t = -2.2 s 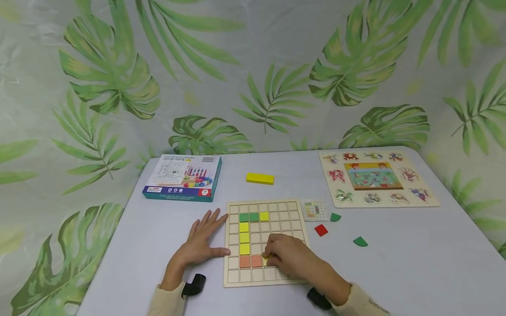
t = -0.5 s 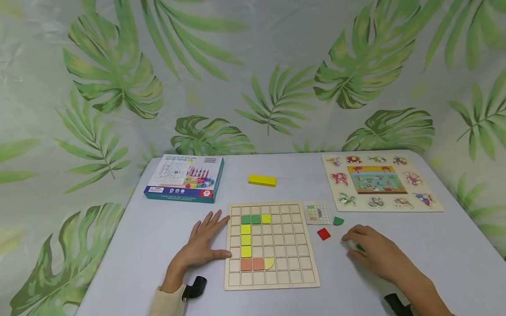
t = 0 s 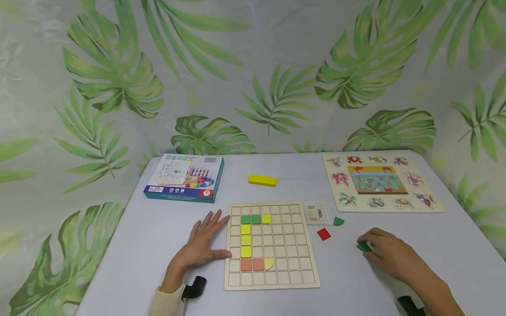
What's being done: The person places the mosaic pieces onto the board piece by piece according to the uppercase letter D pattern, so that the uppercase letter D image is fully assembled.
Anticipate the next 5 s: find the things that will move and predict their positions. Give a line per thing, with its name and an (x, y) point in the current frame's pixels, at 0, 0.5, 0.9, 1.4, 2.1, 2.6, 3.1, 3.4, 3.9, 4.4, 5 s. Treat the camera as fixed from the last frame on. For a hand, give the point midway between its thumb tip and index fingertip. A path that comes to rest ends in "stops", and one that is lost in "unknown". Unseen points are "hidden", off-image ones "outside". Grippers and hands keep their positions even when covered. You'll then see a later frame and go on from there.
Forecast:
green quarter-circle tile: (364, 247) (364, 248) (354, 245) (337, 239) (295, 232) (284, 239) (280, 248) stops
right hand: (361, 250) (361, 252) (353, 249) (337, 240) (296, 232) (285, 237) (282, 246) (284, 247) (282, 249) (281, 250) (284, 246)

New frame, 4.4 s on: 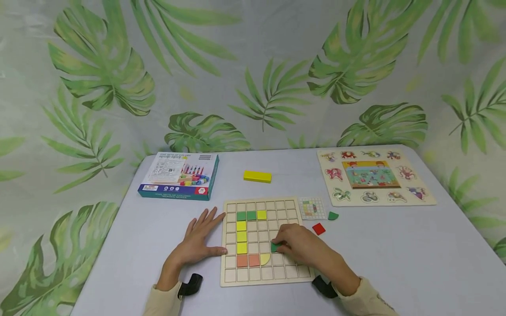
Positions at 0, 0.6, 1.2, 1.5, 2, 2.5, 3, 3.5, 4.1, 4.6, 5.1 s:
red square tile: (319, 229) (319, 229) (319, 229) (318, 229) (320, 231) (317, 230) (295, 230) (277, 234) stops
right hand: (277, 246) (280, 242) (313, 231) (321, 232) (322, 231) (318, 231) (296, 232) (279, 235) (277, 235) (278, 232) (313, 222)

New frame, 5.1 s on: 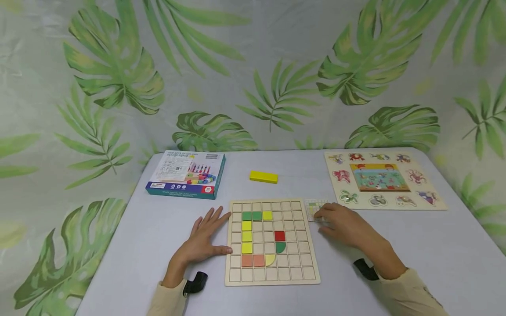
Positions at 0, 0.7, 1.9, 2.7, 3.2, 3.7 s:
green quarter-circle tile: (340, 219) (340, 220) (311, 209) (279, 221) (277, 225) (278, 225)
right hand: (319, 224) (339, 223) (312, 207) (279, 218) (279, 223) (283, 230)

